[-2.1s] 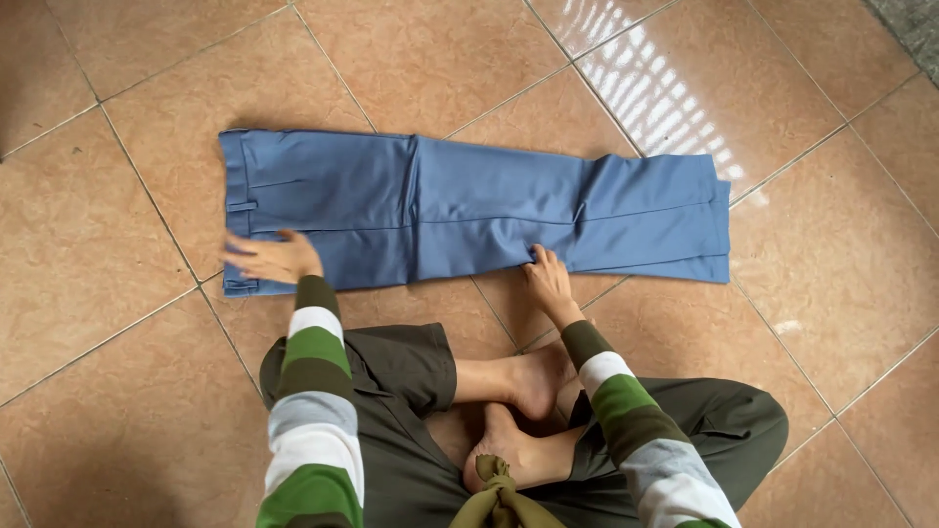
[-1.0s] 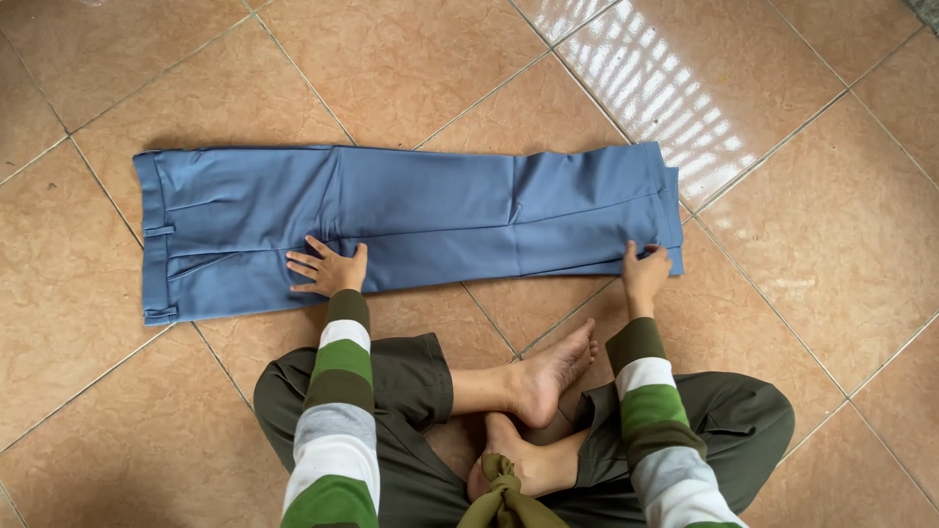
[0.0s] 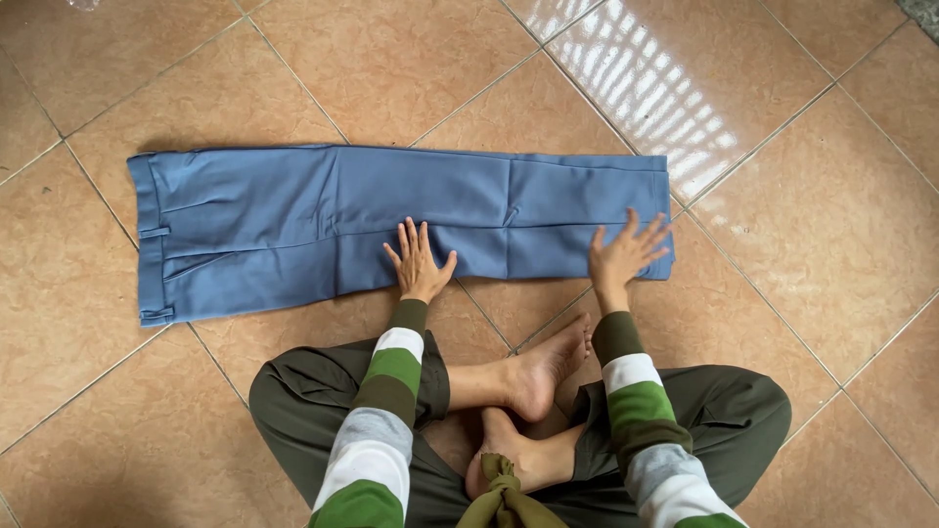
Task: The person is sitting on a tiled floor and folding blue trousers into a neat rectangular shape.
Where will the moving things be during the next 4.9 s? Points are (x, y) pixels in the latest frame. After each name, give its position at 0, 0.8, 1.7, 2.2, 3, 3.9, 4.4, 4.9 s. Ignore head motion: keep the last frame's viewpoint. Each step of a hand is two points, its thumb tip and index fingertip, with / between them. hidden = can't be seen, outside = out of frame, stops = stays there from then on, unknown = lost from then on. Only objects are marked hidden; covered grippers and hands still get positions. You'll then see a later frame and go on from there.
blue trousers: (399, 226) (399, 226) (406, 223) (362, 220) (446, 195) (431, 196) stops
left hand: (451, 255)/(425, 223) (456, 251)/(433, 219) (452, 249)/(430, 220) (450, 247)/(431, 221) (455, 249)/(440, 225) (460, 251)/(460, 225) stops
right hand: (596, 232)/(625, 211) (592, 195)/(618, 172) (650, 206)/(660, 215) (485, 222)/(499, 222) (525, 189)/(539, 167) (546, 208)/(559, 178) (487, 216)/(499, 184) (604, 200)/(626, 203)

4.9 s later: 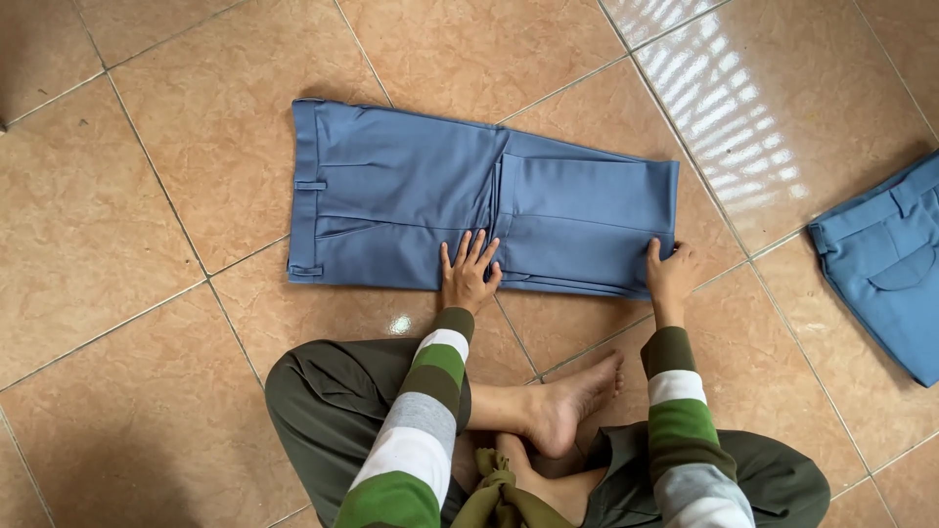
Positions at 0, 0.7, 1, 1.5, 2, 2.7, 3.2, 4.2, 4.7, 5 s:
blue trousers: (477, 204) (440, 201) (439, 203) (439, 208) (494, 237) (436, 239) (442, 229) (451, 228) stops
left hand: (493, 263)/(498, 236) (493, 263)/(497, 237) (493, 263)/(497, 236) (497, 272)/(496, 243) (416, 272)/(406, 249) (355, 240)/(379, 236) (375, 247)/(374, 244) (425, 258)/(396, 232) stops
right hand: (652, 236)/(673, 242) (536, 241)/(552, 207) (534, 246)/(551, 207) (533, 252)/(551, 215) (589, 284)/(609, 254) (421, 234)/(441, 218) (377, 272)/(386, 234) (496, 269)/(519, 237) (406, 254)/(403, 228) (446, 229)/(450, 198)

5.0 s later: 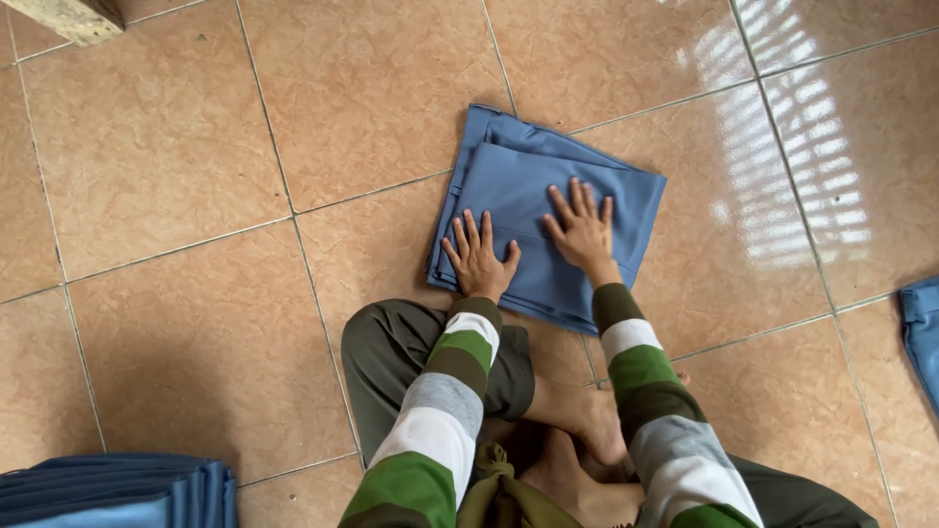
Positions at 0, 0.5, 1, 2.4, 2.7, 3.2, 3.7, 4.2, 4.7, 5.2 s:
blue trousers: (546, 217) (551, 221) (556, 234) (569, 227) (569, 227) (568, 227) (728, 266) (632, 215) (574, 215) (574, 215)
left hand: (512, 243)/(486, 212) (524, 247)/(497, 200) (537, 268)/(529, 233) (520, 252)/(504, 219) (519, 252)/(503, 219) (522, 251)/(507, 220) (504, 238)/(506, 222) (479, 238)/(487, 223) (527, 247)/(517, 211) (536, 255)/(517, 218)
right hand: (546, 218)/(554, 188) (606, 228)/(641, 203) (570, 278)/(604, 277) (542, 208)/(553, 176) (612, 193)/(641, 170) (600, 261)/(638, 251) (748, 258)/(745, 237) (555, 227)/(573, 194) (538, 239)/(557, 206) (613, 253)/(640, 222)

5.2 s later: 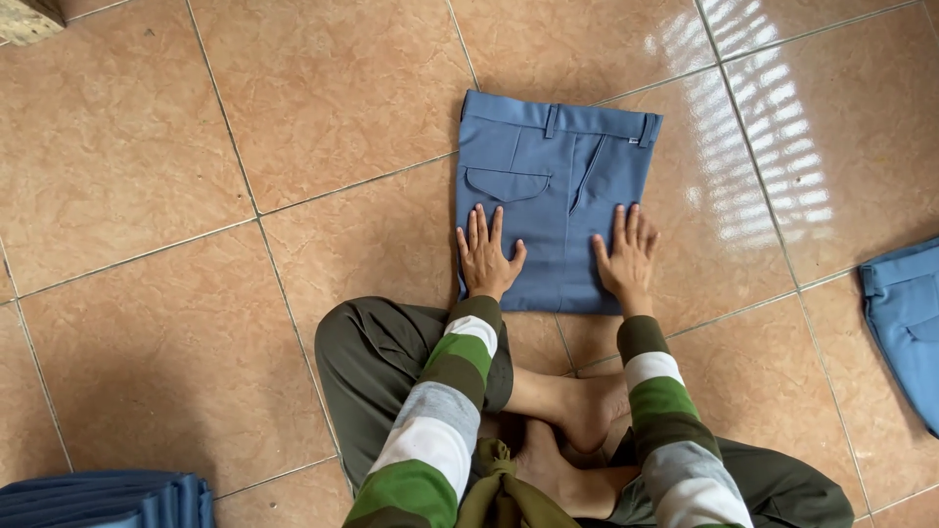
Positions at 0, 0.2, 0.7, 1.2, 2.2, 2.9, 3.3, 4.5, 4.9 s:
blue trousers: (553, 202) (553, 202) (553, 202) (553, 202) (553, 202) (558, 216) (479, 177) outside outside
left hand: (518, 243)/(499, 207) (520, 242)/(501, 206) (521, 241)/(504, 205) (522, 239)/(504, 204) (517, 239)/(497, 205) (496, 198)/(473, 190) (382, 207)/(381, 185) outside outside
right hand: (593, 238)/(617, 207) (611, 224)/(646, 201) (518, 201)/(529, 164) (612, 181)/(629, 152) (620, 206)/(646, 199) (600, 205)/(616, 199) (542, 176)/(548, 164) outside outside

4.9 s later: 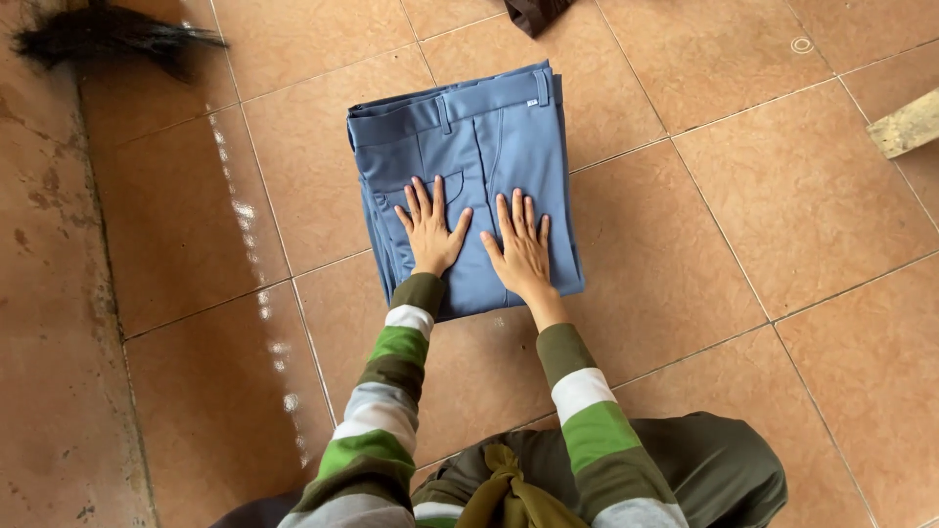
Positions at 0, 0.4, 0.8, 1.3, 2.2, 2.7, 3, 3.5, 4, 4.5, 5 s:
left hand: (471, 212)/(437, 176) (458, 208)/(419, 180) (461, 210)/(444, 181) (465, 211)/(422, 184) (465, 217)/(424, 190) (720, 334)/(722, 277) (817, 464)/(835, 410) outside outside outside outside
right hand: (483, 235)/(500, 196) (554, 253)/(579, 233) (504, 204)/(532, 166) (517, 207)/(551, 175) (576, 261)/(606, 248) (754, 380)/(804, 377) (812, 480)/(866, 496) outside outside outside outside

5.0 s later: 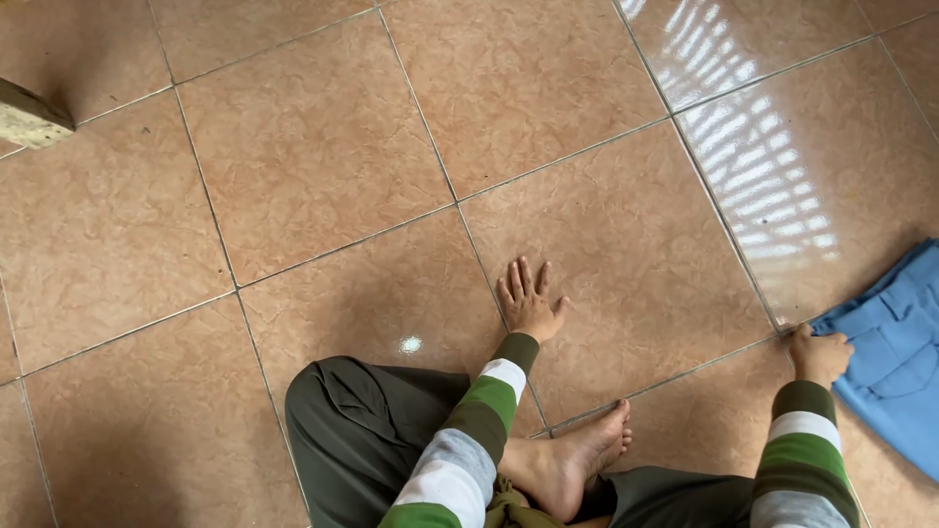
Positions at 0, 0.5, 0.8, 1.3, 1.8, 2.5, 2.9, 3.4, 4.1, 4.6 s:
blue trousers: (891, 356) (776, 350) (750, 361) (678, 318) (679, 231) (619, 263) (630, 289) (512, 291) (614, 167) (579, 228)
left hand: (565, 299)/(543, 262) (664, 327)/(641, 298) (617, 304)/(616, 302) (656, 294)/(650, 285) (591, 269)/(606, 240) (562, 311)/(549, 199) (566, 266)/(571, 261) (404, 202)/(437, 197) (306, 173)/(310, 159) (494, 276)/(479, 242)
right hand: (807, 325)/(832, 342) (614, 320)/(608, 325) (616, 345)/(619, 334) (674, 318)/(691, 298) (674, 291)/(729, 250) (616, 267)/(635, 268) (585, 312)/(603, 302) (643, 329)/(641, 322) (795, 275)/(793, 258) (603, 334)/(611, 301)

